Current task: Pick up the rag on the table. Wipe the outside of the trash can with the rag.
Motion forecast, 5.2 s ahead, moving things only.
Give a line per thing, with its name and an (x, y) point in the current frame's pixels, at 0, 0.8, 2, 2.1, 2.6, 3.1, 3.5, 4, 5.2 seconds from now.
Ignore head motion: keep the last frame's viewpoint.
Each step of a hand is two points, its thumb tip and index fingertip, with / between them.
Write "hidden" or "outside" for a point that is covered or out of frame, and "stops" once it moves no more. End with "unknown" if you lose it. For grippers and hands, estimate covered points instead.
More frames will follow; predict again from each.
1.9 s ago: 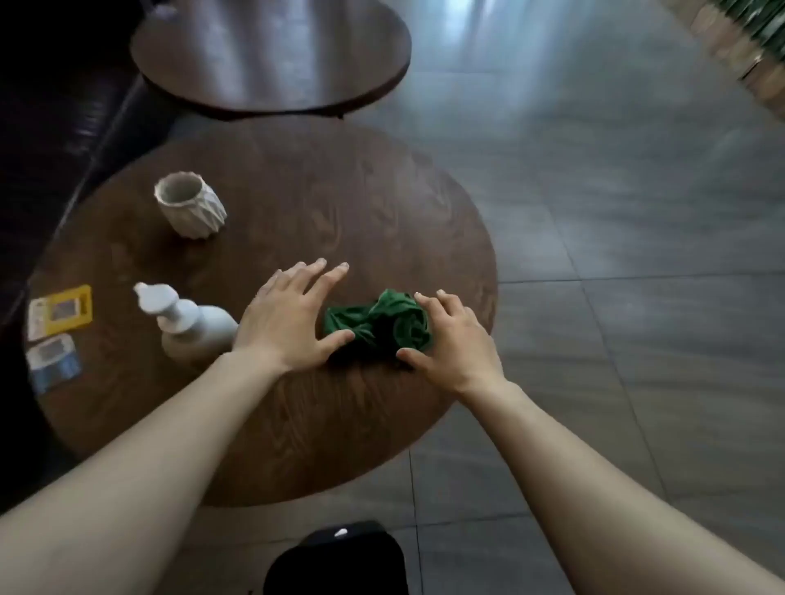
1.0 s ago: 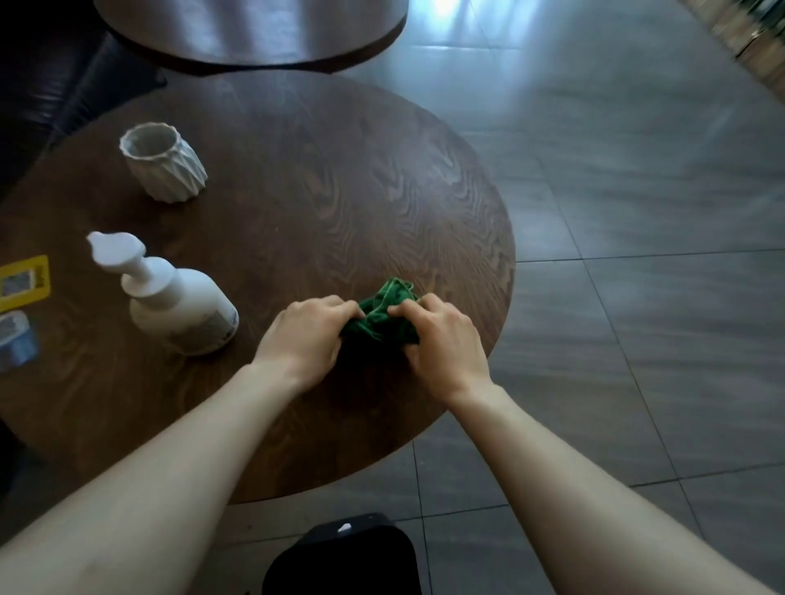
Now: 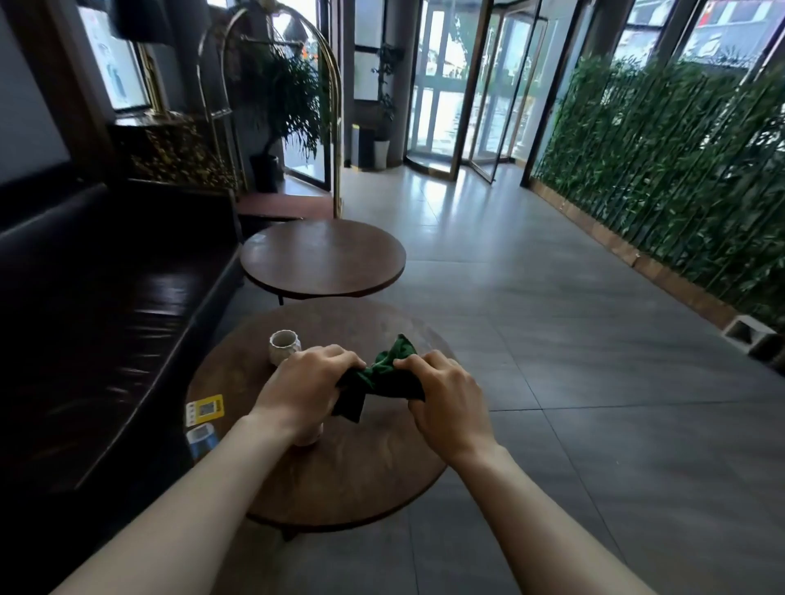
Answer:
green rag: (383, 378) (475, 561) outside outside outside outside outside outside outside
left hand: (339, 386)/(364, 364) (410, 580)/(445, 535) outside outside/(368, 593) outside/(361, 580) outside outside outside outside
right hand: (418, 389)/(397, 357) (533, 575)/(493, 516) outside/(397, 594) outside/(395, 594) outside/(380, 579) outside outside outside outside

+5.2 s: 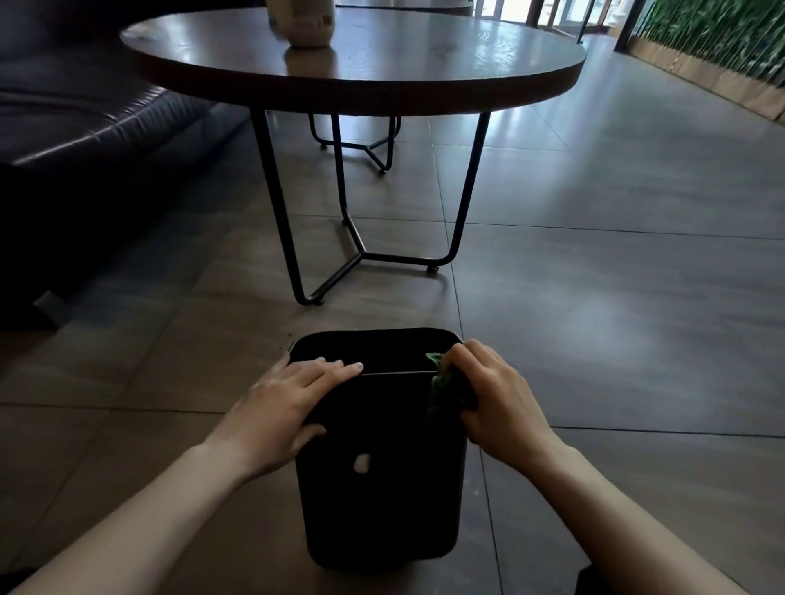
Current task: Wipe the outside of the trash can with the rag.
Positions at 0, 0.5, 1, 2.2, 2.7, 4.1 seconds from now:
green rag: (450, 390) (417, 359) (380, 398) (386, 480) (404, 350) (403, 375)
black trash can: (380, 448) (381, 441) (385, 441) (390, 431) stops
left hand: (325, 427)/(359, 361) (319, 402)/(354, 337) (316, 400)/(354, 340) (324, 389)/(358, 329) (323, 381)/(364, 327) (326, 380)/(366, 326)
right hand: (444, 386)/(450, 373) (426, 378)/(417, 339) (384, 420)/(366, 382) (373, 528)/(337, 514) (381, 386)/(371, 356) (380, 413)/(364, 392)

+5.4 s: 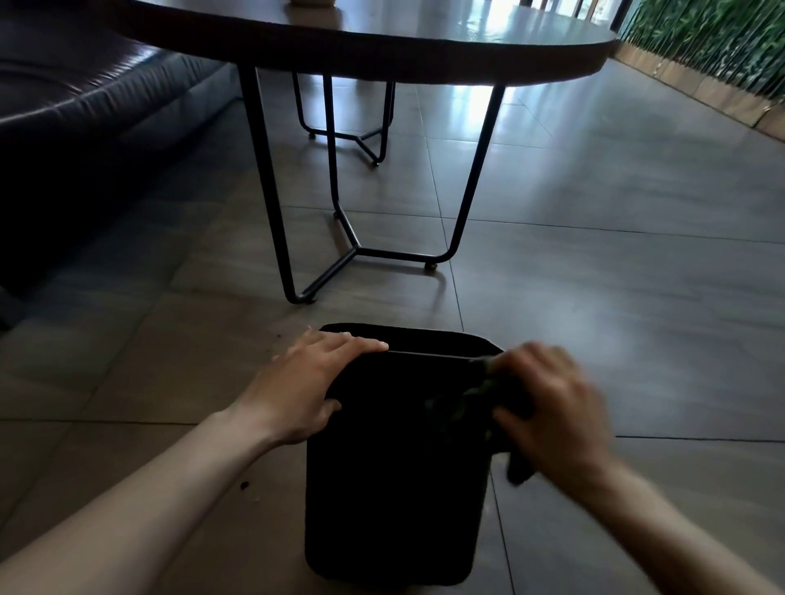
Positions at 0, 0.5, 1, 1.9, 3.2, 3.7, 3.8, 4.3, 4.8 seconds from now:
green rag: (491, 407) (534, 430) (529, 434) (401, 372) (398, 355) (387, 351) (388, 383) (400, 353) (397, 359)
black trash can: (397, 454) (388, 470) (410, 463) (382, 458) (381, 456) (378, 460) (376, 454) (380, 457) (379, 460)
left hand: (340, 398)/(386, 336) (308, 416)/(349, 362) (433, 429)/(460, 346) (366, 394)/(394, 323) (363, 393)/(389, 312) (355, 394)/(382, 310) (341, 386)/(375, 309) (356, 392)/(380, 309) (354, 392)/(383, 310)
right hand: (500, 410)/(495, 374) (509, 404)/(484, 389) (459, 378)/(452, 352) (390, 404)/(397, 377) (389, 392)/(382, 342) (375, 389)/(362, 341) (361, 430)/(339, 388) (382, 395)/(377, 337) (376, 405)/(369, 350)

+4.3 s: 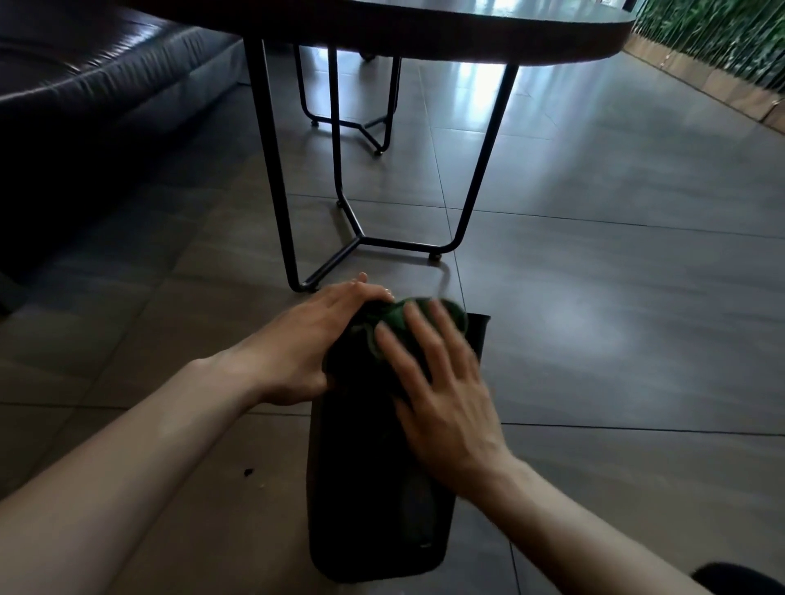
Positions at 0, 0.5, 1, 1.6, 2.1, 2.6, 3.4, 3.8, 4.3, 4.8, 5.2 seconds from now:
green rag: (411, 337) (408, 344) (410, 343) (397, 348) (397, 346) (406, 351) (426, 474) (527, 353) (479, 376) (434, 351) (445, 370)
black trash can: (390, 442) (390, 445) (388, 444) (390, 443) (389, 444) (387, 445) (383, 442) (364, 441) (387, 427) (427, 433) (423, 431)
left hand: (366, 377)/(390, 293) (363, 377)/(394, 293) (367, 382)/(395, 295) (359, 375)/(388, 293) (361, 375)/(390, 296) (361, 379)/(388, 299) (354, 414)/(371, 303) (352, 419)/(344, 326) (344, 376)/(356, 295) (386, 402)/(415, 327) (367, 397)/(397, 324)
right hand: (392, 381)/(388, 321) (386, 390)/(380, 334) (394, 385)/(386, 331) (374, 395)/(365, 341) (379, 395)/(371, 342) (393, 395)/(383, 346) (430, 483)/(421, 472) (506, 354)/(494, 310) (433, 371)/(442, 342) (413, 354)/(416, 334) (422, 389)/(450, 341)

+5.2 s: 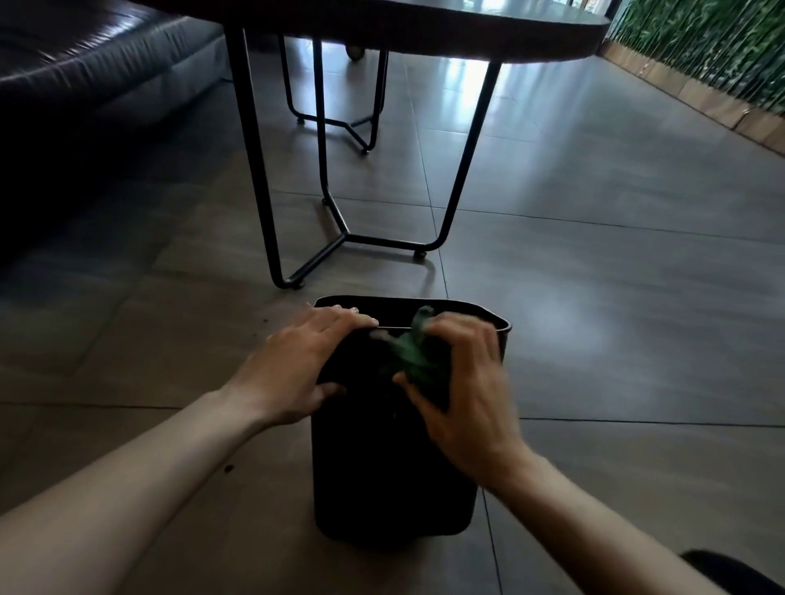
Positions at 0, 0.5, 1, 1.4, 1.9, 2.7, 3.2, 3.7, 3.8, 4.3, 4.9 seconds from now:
green rag: (423, 358) (418, 397) (398, 440) (411, 461) (416, 423) (447, 342) (444, 354) (459, 384) (476, 350) (441, 372) (428, 352)
black trash can: (402, 420) (404, 415) (406, 407) (407, 405) (405, 402) (404, 402) (403, 400) stops
left hand: (347, 387)/(376, 314) (350, 387)/(372, 315) (352, 384)/(373, 311) (352, 376)/(371, 305) (351, 378)/(370, 306) (351, 375)/(368, 305) (350, 373)/(367, 302) (351, 366)/(362, 297) (351, 366)/(363, 297) (352, 369)/(363, 301) (353, 372)/(366, 305)
right hand: (401, 378)/(428, 329) (415, 442)/(388, 425) (406, 480)/(377, 473) (402, 501)/(366, 491) (404, 469)/(366, 454) (444, 378)/(424, 333) (440, 391)/(425, 343) (460, 418)/(456, 364) (450, 377)/(469, 323) (415, 400)/(451, 347) (397, 373)/(443, 326)

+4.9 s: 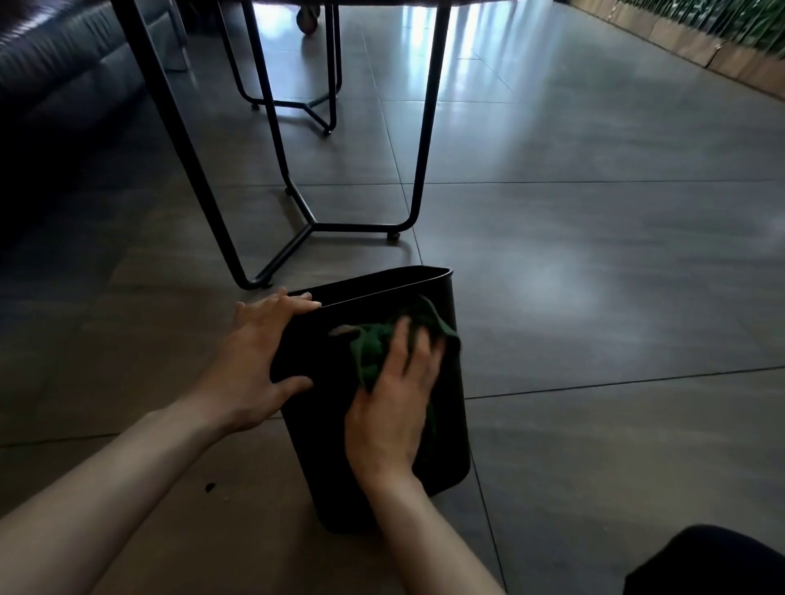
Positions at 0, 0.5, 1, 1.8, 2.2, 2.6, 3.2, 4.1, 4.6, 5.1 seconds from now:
green rag: (395, 346) (427, 346) (410, 365) (389, 335) (393, 399) (402, 406) (488, 330) (430, 334) (405, 263) (355, 419)
black trash can: (370, 397) (371, 400) (376, 400) (380, 402) (379, 398) (378, 400) (351, 429) (346, 426) (344, 424) (339, 419)
left hand: (313, 380)/(318, 305) (315, 384)/(320, 308) (321, 384)/(326, 307) (322, 385)/(330, 307) (323, 383)/(328, 305) (322, 381)/(326, 305) (255, 393)/(266, 328) (324, 381)/(333, 283) (324, 372)/(329, 278) (301, 358)/(308, 275)
right hand: (364, 372)/(407, 317) (419, 385)/(424, 329) (420, 414)/(402, 362) (401, 363)/(392, 312) (408, 444)/(378, 429) (406, 447)/(387, 433) (480, 320)/(429, 292) (410, 320)/(380, 291) (392, 279)/(412, 226) (358, 492)/(315, 456)

